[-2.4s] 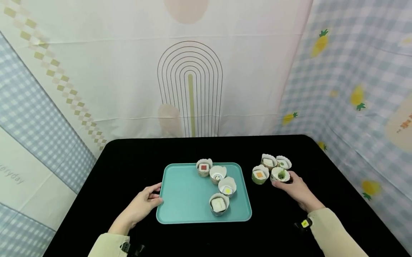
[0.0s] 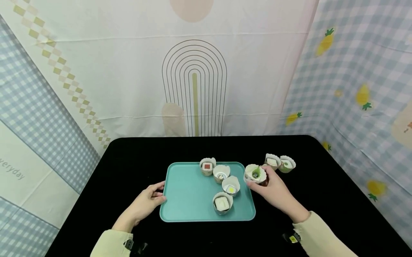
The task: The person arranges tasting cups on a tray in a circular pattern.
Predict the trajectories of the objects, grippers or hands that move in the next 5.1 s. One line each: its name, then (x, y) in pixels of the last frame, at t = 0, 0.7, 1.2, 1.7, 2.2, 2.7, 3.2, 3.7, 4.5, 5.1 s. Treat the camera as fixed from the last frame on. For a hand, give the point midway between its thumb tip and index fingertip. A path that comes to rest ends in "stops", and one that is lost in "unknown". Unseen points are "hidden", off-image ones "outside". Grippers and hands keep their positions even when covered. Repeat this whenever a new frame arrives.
tasting cup with green vegetable piece: (255, 175) (232, 180) (217, 185) (207, 193) (200, 196) (201, 196) (203, 200) stops
right hand: (253, 176) (230, 180) (214, 185) (205, 193) (206, 196) (201, 192) (203, 198) (203, 199) (221, 182) (257, 168)

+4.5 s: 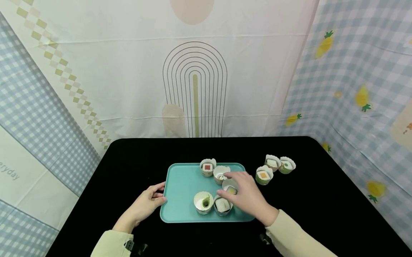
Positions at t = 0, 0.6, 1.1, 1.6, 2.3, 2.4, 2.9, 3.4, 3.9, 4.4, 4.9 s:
green tasting cup with orange square: (264, 175) (264, 175) (264, 175) (264, 175) (264, 174) (264, 174) (265, 175) (265, 168) (242, 168) (213, 176) (197, 181)
right hand: (222, 183) (257, 169) (265, 169) (263, 171) (264, 173) (264, 173) (265, 173) (265, 166) (241, 166) (212, 173) (196, 178)

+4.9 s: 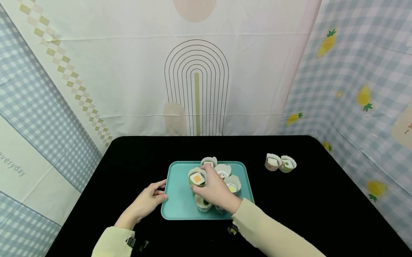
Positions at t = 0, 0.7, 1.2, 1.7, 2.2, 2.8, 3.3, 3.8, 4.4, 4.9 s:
green tasting cup with orange square: (198, 178) (191, 185) (192, 188) (191, 189) (189, 192) stops
right hand: (197, 176) (191, 183) (191, 185) (191, 186) (189, 189) (189, 190) (214, 168) (252, 160) (282, 157) (292, 160)

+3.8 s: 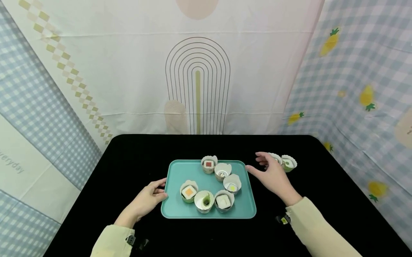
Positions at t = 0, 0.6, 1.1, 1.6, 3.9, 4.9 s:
green tasting cup with green dot: (288, 163) (288, 163) (288, 163) hidden (293, 153) (233, 157)
right hand: (252, 159) (283, 156) (292, 160) unknown

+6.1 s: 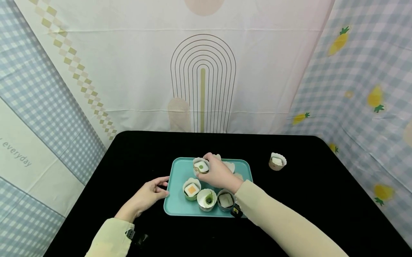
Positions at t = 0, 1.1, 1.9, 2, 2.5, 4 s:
green tasting cup with green dot: (202, 167) (204, 175) (201, 175) (200, 175) (193, 172) (191, 174)
right hand: (201, 167) (205, 174) (207, 175) (206, 174) (199, 171) (232, 153)

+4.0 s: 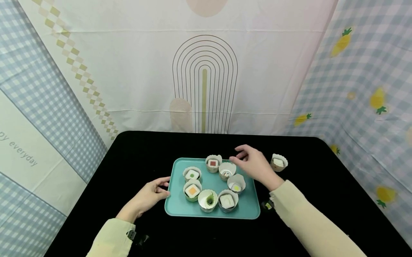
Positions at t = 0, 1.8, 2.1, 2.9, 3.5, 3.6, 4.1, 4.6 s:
brown tasting cup with white cube: (279, 163) hidden (278, 162) (278, 163) (278, 163) (279, 163) (261, 148) (213, 150)

